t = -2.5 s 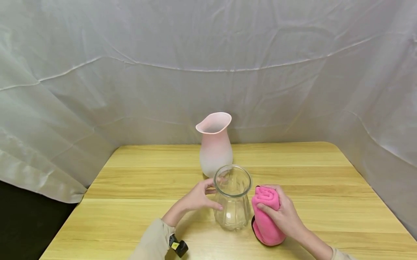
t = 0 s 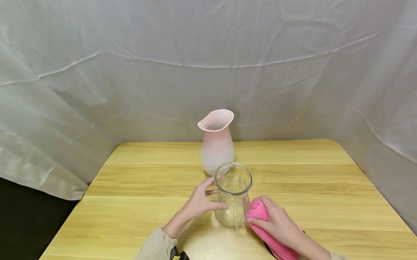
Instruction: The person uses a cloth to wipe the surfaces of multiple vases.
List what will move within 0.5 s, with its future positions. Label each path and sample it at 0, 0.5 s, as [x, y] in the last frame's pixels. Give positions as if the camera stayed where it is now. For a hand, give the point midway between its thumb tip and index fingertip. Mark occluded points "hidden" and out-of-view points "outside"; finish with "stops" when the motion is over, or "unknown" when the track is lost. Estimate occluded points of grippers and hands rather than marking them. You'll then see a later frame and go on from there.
rolled pink cloth: [267, 233] [254, 214]
right hand: [250, 210] [249, 197]

